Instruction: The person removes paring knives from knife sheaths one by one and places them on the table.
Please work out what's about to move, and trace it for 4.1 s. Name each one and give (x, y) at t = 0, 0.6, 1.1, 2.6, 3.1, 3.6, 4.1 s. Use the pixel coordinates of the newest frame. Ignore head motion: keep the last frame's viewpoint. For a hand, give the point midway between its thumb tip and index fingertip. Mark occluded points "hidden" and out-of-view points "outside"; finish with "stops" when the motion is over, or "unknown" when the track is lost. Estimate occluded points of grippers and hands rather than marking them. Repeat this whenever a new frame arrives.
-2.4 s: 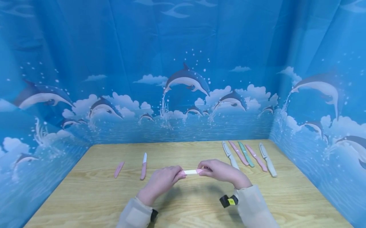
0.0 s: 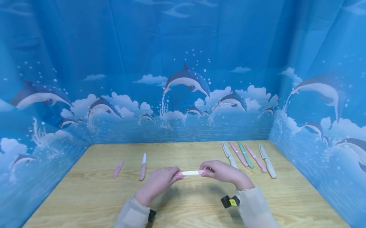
pink paring knife with white blade: (201, 172) (202, 171) (202, 171) (188, 154) (180, 157) (175, 161) (175, 162)
pink knife sheath: (178, 174) (178, 173) (179, 173) (166, 160) (162, 157) hidden hidden
left hand: (182, 177) (182, 177) (181, 176) (163, 162) (161, 163) (161, 166) (161, 167)
right hand: (199, 174) (200, 174) (201, 173) (187, 158) (179, 161) (175, 166) (176, 167)

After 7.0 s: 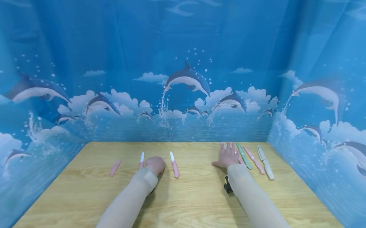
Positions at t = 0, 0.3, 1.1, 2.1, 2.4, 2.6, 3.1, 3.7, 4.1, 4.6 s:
cream paring knife with dark blade: (230, 160) (230, 160) (230, 160) (228, 160) (230, 157) (232, 156) (230, 154) (219, 157) (214, 158) (206, 161)
cream knife sheath: (224, 150) (224, 150) (224, 150) (222, 150) (224, 150) (225, 148) (221, 147) (210, 149) (203, 151) (194, 154)
left hand: (159, 170) (159, 169) (161, 167) (161, 167) (161, 167) (161, 167) (161, 165) (165, 150) (174, 148) (184, 152)
right hand: (217, 153) (223, 154) (224, 163) (226, 163) (231, 156) (233, 163) (229, 159) (219, 159) (213, 160) (205, 162)

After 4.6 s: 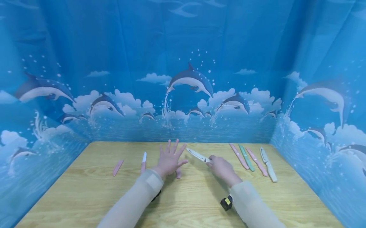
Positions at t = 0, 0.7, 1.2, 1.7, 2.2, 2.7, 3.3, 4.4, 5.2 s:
cream paring knife with dark blade: (209, 161) (199, 166) (199, 169) (197, 174) stops
cream knife sheath: (196, 155) (190, 164) (188, 167) (186, 173) (185, 177) stops
left hand: (186, 153) (195, 162) (194, 170) (188, 178) (187, 182) stops
right hand: (207, 162) (198, 168) (197, 171) (195, 176) (193, 180) (193, 181) (193, 180) stops

